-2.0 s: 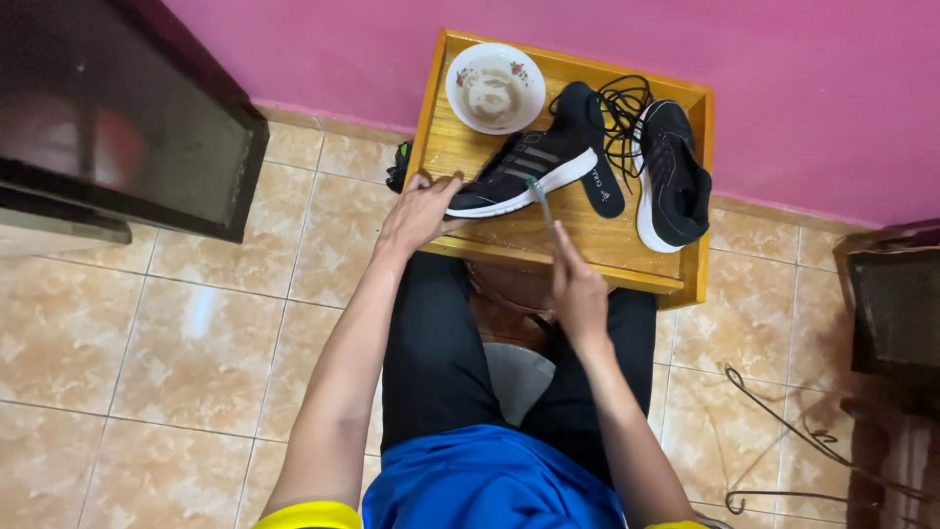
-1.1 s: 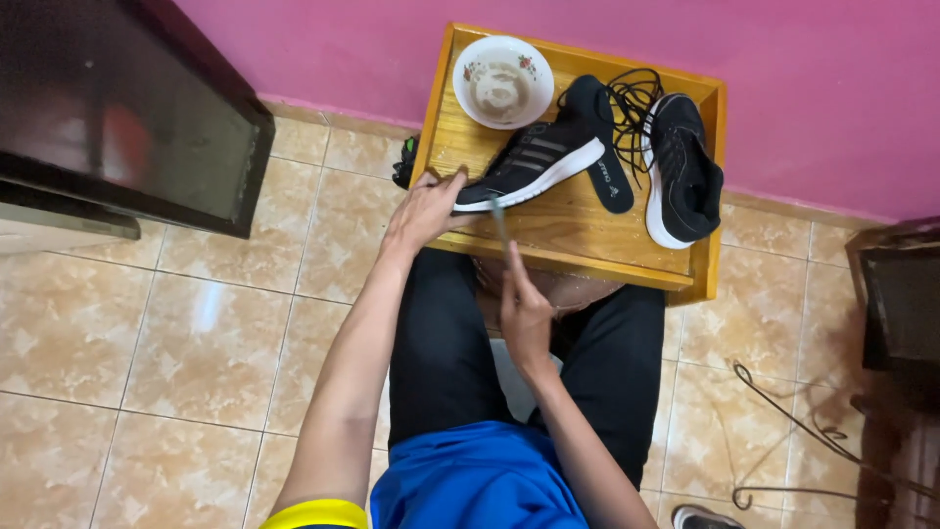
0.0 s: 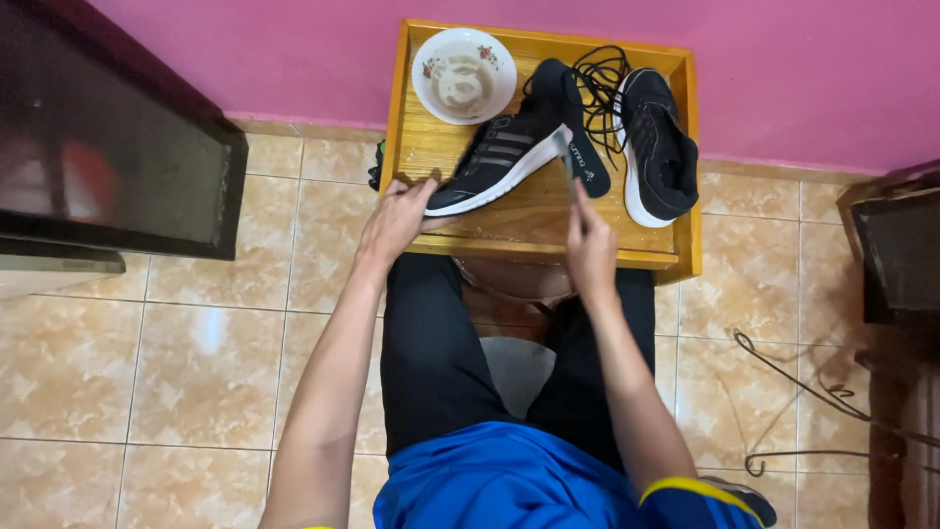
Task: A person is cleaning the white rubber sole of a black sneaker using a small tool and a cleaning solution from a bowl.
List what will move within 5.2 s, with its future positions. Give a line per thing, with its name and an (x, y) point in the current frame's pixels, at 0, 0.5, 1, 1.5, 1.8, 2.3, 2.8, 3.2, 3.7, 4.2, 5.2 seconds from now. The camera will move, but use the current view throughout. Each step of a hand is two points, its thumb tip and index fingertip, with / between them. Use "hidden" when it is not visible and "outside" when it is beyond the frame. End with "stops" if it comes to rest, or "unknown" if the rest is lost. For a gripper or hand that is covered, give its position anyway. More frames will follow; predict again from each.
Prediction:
teal toothbrush: (568, 162) (586, 151) (577, 166) (538, 187) (558, 178) (496, 212) (447, 236) (463, 227) (464, 229) (479, 219) (586, 156)
left hand: (450, 224)/(439, 188) (444, 219)/(440, 193) (437, 200)/(444, 186) (449, 220)/(437, 183) (450, 218)/(438, 176) (455, 218)/(435, 182) (436, 222)/(435, 175) (449, 218)/(433, 176) (453, 218)/(435, 178) (459, 220)/(435, 188) (449, 224)/(440, 193)
right hand: (571, 215)/(571, 181) (588, 192)/(584, 163) (583, 217)/(583, 184) (544, 242)/(543, 204) (558, 233)/(560, 195) (504, 266)/(504, 227) (464, 282)/(457, 251) (476, 277)/(472, 243) (477, 279)/(474, 243) (493, 270)/(490, 233) (591, 197)/(586, 168)

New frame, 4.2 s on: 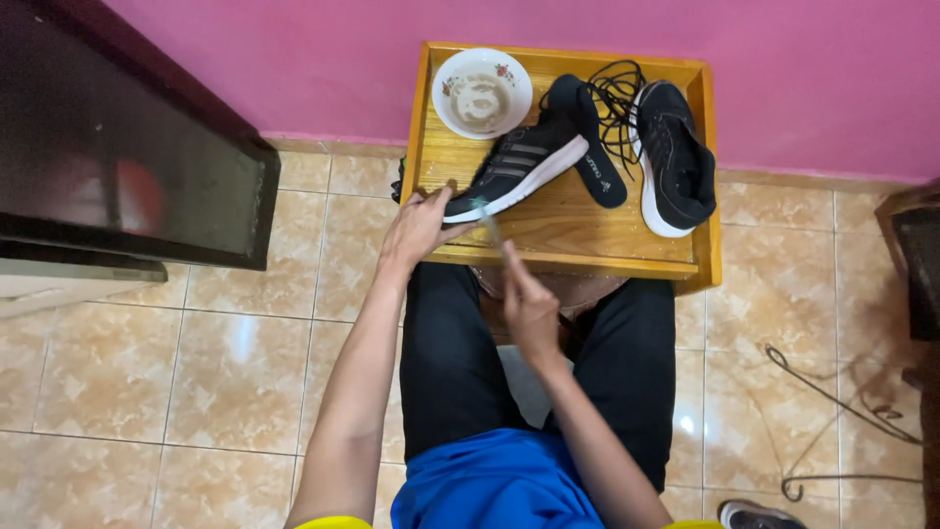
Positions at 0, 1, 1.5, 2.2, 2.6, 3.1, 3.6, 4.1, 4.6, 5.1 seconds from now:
teal toothbrush: (493, 229) (598, 167) (603, 169) (595, 172) (568, 193) (513, 223) (471, 244) (469, 239) (598, 158) (495, 230)
left hand: (475, 231)/(451, 200) (465, 235)/(456, 206) (462, 234)/(459, 204) (461, 235)/(456, 201) (464, 231)/(455, 199) (466, 229)/(454, 194) (465, 233)/(454, 199) (450, 227)/(452, 201) (475, 227)/(455, 201) (476, 229)/(453, 202)
right hand: (507, 278)/(504, 243) (604, 206)/(598, 179) (604, 206)/(603, 181) (599, 216)/(597, 189) (570, 243)/(573, 206) (532, 274)/(529, 238) (488, 295)/(486, 258) (490, 290)/(487, 258) (601, 200)/(600, 169) (508, 282)/(505, 245)

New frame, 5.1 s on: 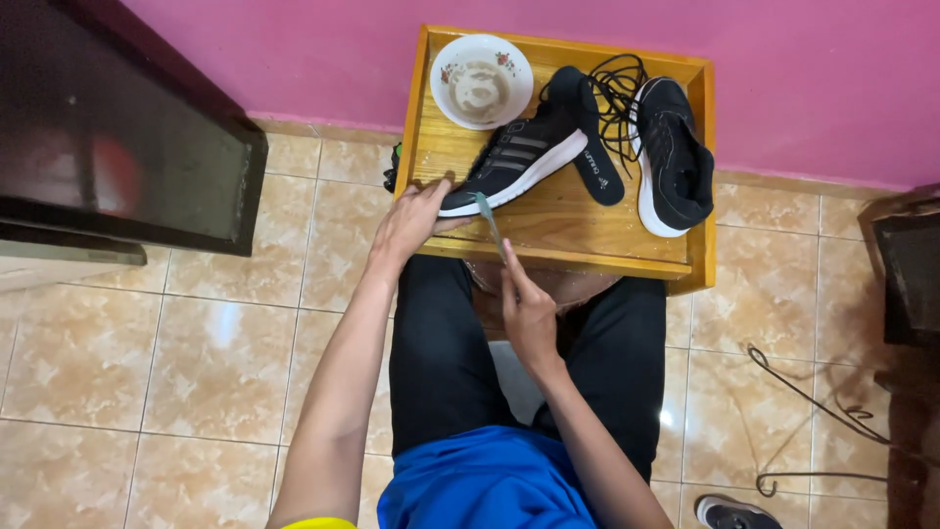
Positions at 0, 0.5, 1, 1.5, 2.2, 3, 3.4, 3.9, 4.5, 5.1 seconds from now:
teal toothbrush: (492, 225) (481, 233) (455, 241) (479, 233) (590, 157) (492, 223) (458, 238) (528, 204) (596, 154) (599, 158)
left hand: (472, 223)/(449, 195) (462, 224)/(454, 192) (441, 223)/(452, 194) (457, 229)/(448, 193) (467, 226)/(448, 203) (459, 214)/(456, 197) (446, 218)/(452, 197) (441, 212)/(458, 195) (447, 206)/(463, 194) (438, 201)/(463, 192)
right hand: (503, 279)/(502, 240) (493, 285)/(494, 247) (472, 293)/(469, 259) (492, 286)/(494, 254) (600, 203)/(595, 173) (506, 278)/(504, 240) (481, 288)/(477, 256) (542, 260)/(541, 225) (604, 197)/(598, 171) (605, 197)/(601, 176)

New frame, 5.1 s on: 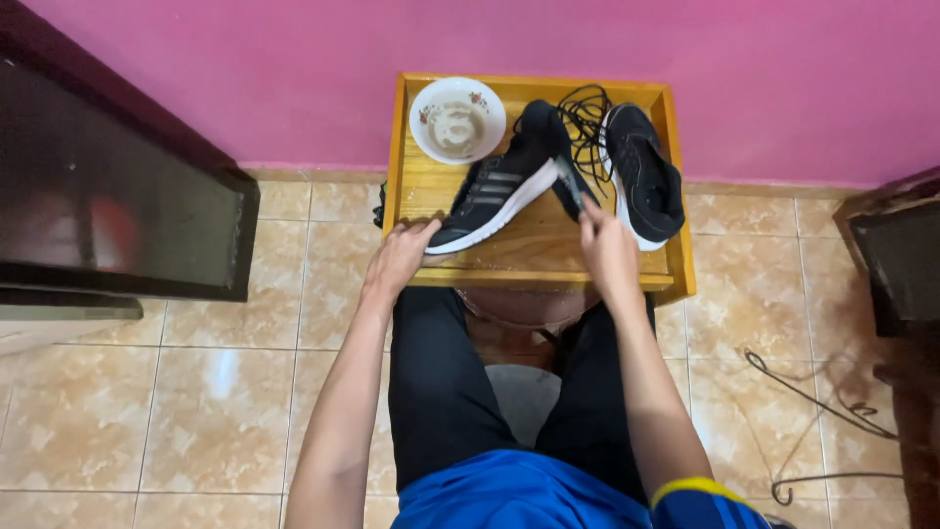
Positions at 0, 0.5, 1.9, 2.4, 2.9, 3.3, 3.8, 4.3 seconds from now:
teal toothbrush: (573, 182) (562, 186) (531, 218) (559, 186) (509, 223) (450, 273) (518, 226) (530, 211)
left hand: (425, 234)/(449, 224) (438, 245)/(447, 227) (432, 235)/(450, 221) (443, 238)/(447, 226) (430, 236)/(442, 220) (425, 242)/(440, 219) (436, 239)/(446, 225) (448, 253)/(443, 227)
right hand: (582, 218)/(577, 198) (571, 227)/(563, 203) (541, 271)/(543, 238) (574, 224)/(567, 204) (530, 280)/(526, 240) (479, 313)/(471, 284) (532, 276)/(531, 247) (550, 256)/(543, 232)

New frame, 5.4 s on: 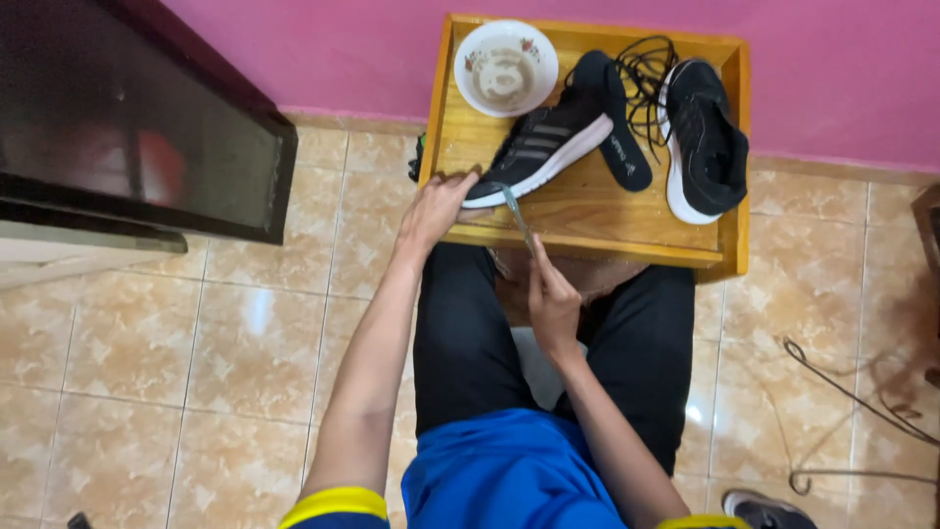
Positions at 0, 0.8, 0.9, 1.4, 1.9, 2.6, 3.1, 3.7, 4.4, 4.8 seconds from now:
teal toothbrush: (519, 215) (607, 145) (602, 151) (526, 197) (486, 230) (604, 145) (523, 198) (506, 219) (614, 142) (587, 175)
left hand: (467, 190)/(485, 178) (484, 206)/(480, 185) (483, 208)/(480, 185) (476, 194)/(483, 181) (471, 194)/(483, 182) (477, 199)/(484, 181) (469, 189)/(487, 178) (464, 188)/(487, 176) (480, 199)/(483, 182) (480, 202)/(481, 183)
right hand: (536, 268)/(534, 238) (615, 191)/(611, 164) (613, 200)/(610, 175) (540, 259)/(539, 223) (510, 277)/(506, 246) (608, 197)/(607, 166) (538, 258)/(535, 221) (526, 267)/(526, 236) (625, 183)/(620, 159) (589, 214)/(585, 182)

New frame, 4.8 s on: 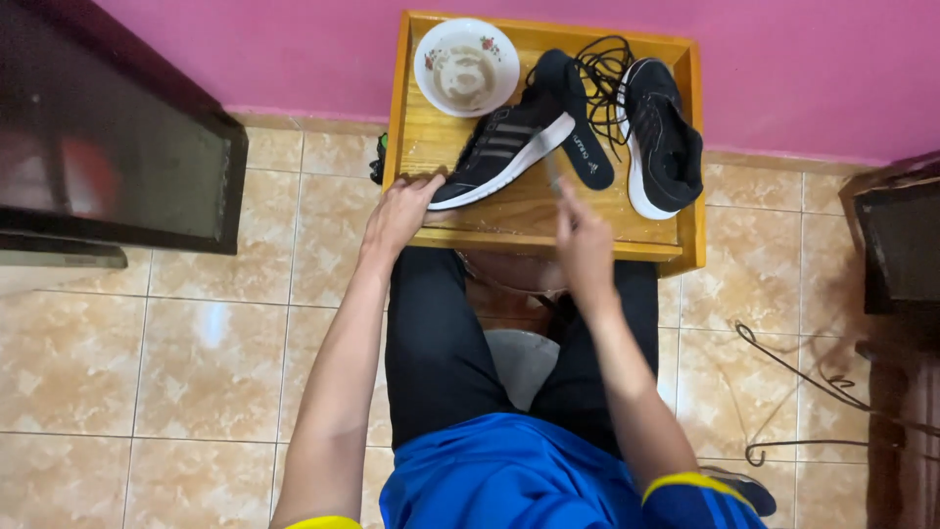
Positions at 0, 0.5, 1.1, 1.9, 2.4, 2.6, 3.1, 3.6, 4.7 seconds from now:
teal toothbrush: (555, 173) (460, 225) (589, 130) (469, 216) (574, 138) (575, 144) (590, 136) (486, 204) (564, 148)
left hand: (447, 202)/(448, 182) (433, 188)/(452, 179) (444, 192)/(454, 178) (434, 186)/(454, 176) (453, 201)/(445, 181) (449, 199)/(450, 180) (428, 188)/(451, 180) (437, 192)/(453, 176) (456, 207)/(444, 182)
right hand: (559, 213)/(554, 181) (487, 277)/(483, 244) (600, 155)/(592, 143) (489, 265)/(485, 231) (589, 175)/(582, 155) (588, 185)/(582, 161) (602, 169)/(597, 151) (511, 256)/(502, 224) (576, 192)/(574, 165)

